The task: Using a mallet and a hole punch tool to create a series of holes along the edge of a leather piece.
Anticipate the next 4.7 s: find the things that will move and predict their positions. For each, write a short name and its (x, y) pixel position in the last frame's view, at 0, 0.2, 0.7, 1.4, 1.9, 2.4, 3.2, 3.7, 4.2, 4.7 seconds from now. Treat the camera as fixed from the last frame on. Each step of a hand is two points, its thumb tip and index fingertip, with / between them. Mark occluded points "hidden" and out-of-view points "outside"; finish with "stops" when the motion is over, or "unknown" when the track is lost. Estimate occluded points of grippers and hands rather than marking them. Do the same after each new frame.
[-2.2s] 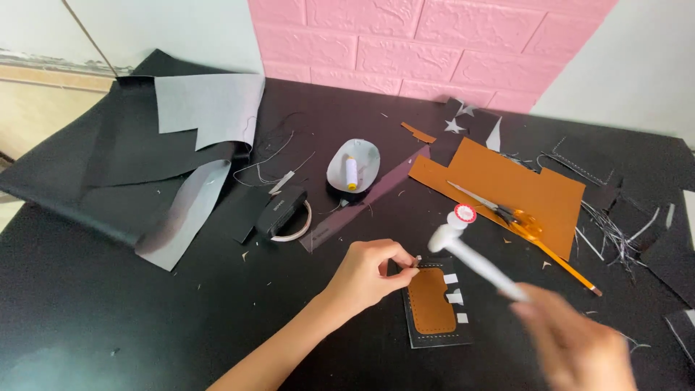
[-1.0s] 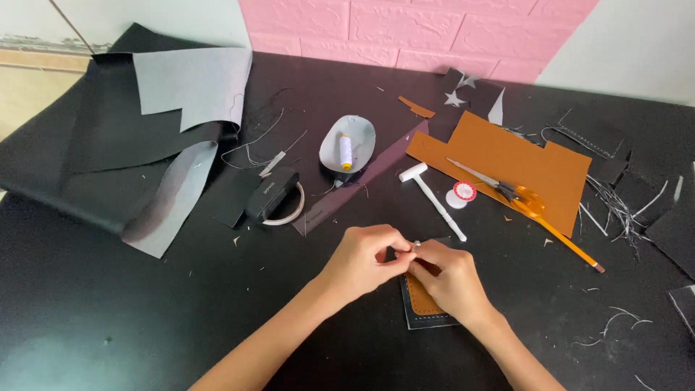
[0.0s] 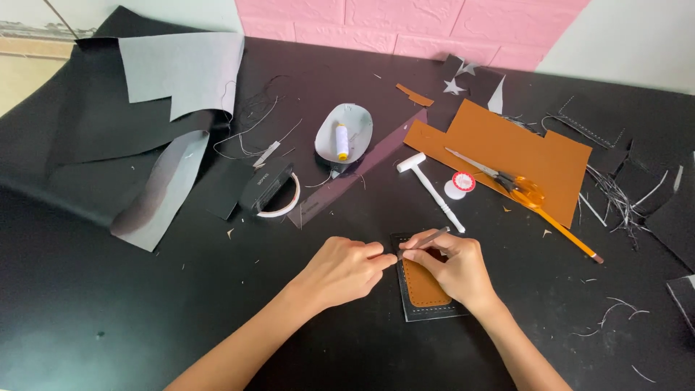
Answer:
white mallet: (430, 189) (430, 189) (430, 189) (430, 189) (430, 189) (430, 189) (430, 189) (430, 189) (431, 189) (458, 199)
metal hole punch tool: (424, 242) (424, 243) (430, 244) (425, 245) (422, 245) (419, 247) (416, 254) (415, 254) (415, 249) (414, 245)
left hand: (375, 260)/(388, 261) (373, 261)/(385, 262) (370, 259)/(392, 254) (367, 256)/(392, 243) (368, 253)/(392, 242) (367, 253)/(391, 242) (366, 255)/(390, 243) (414, 269)/(417, 237) (413, 255)/(414, 253) (413, 254)/(410, 249)
right hand: (405, 252)/(404, 246) (406, 251)/(404, 246) (404, 258)/(406, 250) (404, 259)/(404, 251) (404, 256)/(402, 251) (402, 256)/(401, 256) (397, 259)/(404, 267) (411, 264)/(405, 261) (445, 207)/(450, 194) (489, 217)/(480, 235)

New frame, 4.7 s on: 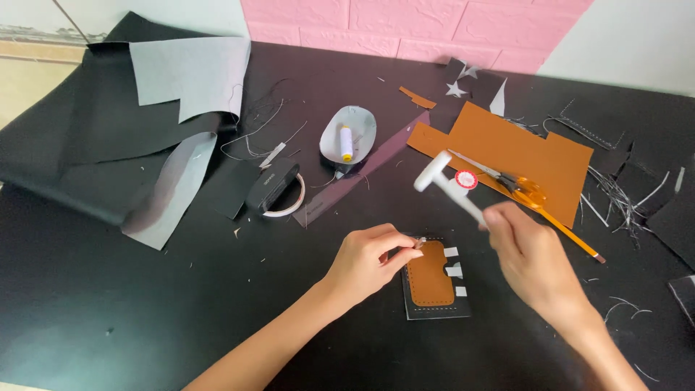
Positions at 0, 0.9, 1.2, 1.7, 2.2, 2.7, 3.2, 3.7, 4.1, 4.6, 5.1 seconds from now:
white mallet: (460, 199) (469, 264) (479, 261) (565, 237) (653, 212) (666, 214) (595, 223) (596, 227) (466, 255) (464, 262) (467, 262)
right hand: (491, 217)/(482, 234) (498, 308)/(481, 285) (506, 309)/(494, 300) (549, 290)/(557, 272) (636, 278)/(596, 261) (649, 278)/(603, 267) (610, 281)/(566, 275) (609, 282)/(565, 284) (503, 300)/(499, 297) (501, 301)/(498, 301) (504, 298)/(496, 303)

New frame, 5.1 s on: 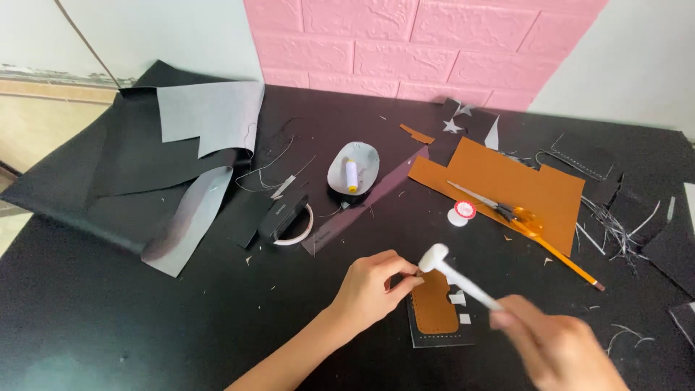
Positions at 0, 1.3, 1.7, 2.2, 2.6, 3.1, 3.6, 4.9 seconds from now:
white mallet: (467, 287) (433, 237) stops
metal hole punch tool: (419, 274) (416, 270) (422, 268) (416, 279) (440, 273) (440, 273) (437, 276) (427, 281)
left hand: (419, 280)/(417, 275) (417, 280)/(412, 276) (416, 290)/(405, 266) (418, 313)/(408, 262) (415, 311)/(409, 263) (414, 311)/(408, 263) (412, 312)/(408, 262) (418, 316)/(409, 262)
right hand: (503, 321)/(496, 327) (451, 265)/(442, 243) (413, 283)/(408, 282) (410, 288)/(407, 288) (421, 281)/(420, 279) (422, 289)/(420, 282) (420, 292)/(419, 286) (415, 290)/(415, 291)

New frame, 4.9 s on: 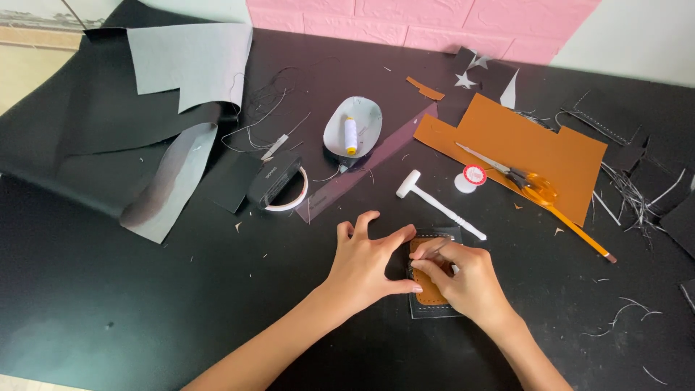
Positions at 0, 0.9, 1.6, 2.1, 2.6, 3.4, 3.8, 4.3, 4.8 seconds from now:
white mallet: (439, 205) (439, 205) (512, 201) (478, 265) (483, 262) (478, 254) (474, 257) (472, 258) (478, 256)
left hand: (419, 289)/(412, 232) (424, 256)/(424, 252) (425, 263)/(422, 258) stops
right hand: (417, 262)/(418, 263) (416, 269)/(409, 254) (538, 241)/(518, 248) (519, 301)/(485, 259) (531, 298)/(493, 264) (517, 289)/(503, 263) (517, 291)/(498, 262) (515, 291)/(490, 266) (521, 290)/(503, 263)

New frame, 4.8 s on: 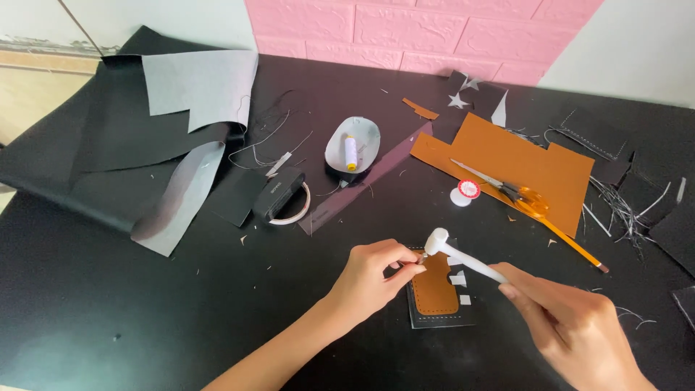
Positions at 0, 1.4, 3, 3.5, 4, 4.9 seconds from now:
white mallet: (471, 263) (465, 261) (673, 183) hidden hidden (664, 224)
right hand: (513, 295)/(494, 269) (506, 292)/(488, 269) (677, 255)/(654, 254) unknown

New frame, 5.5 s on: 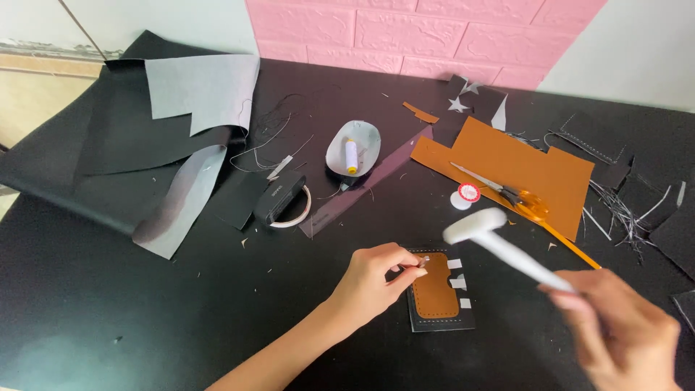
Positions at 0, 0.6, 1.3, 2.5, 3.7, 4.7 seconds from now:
white mallet: (515, 257) (482, 272) (465, 269) (474, 268) (475, 273) (466, 274)
right hand: (561, 296)/(547, 285) (530, 303)/(515, 285) (498, 299)/(485, 289) (503, 295)/(493, 280) (503, 300)/(495, 281) (498, 318)/(484, 281)

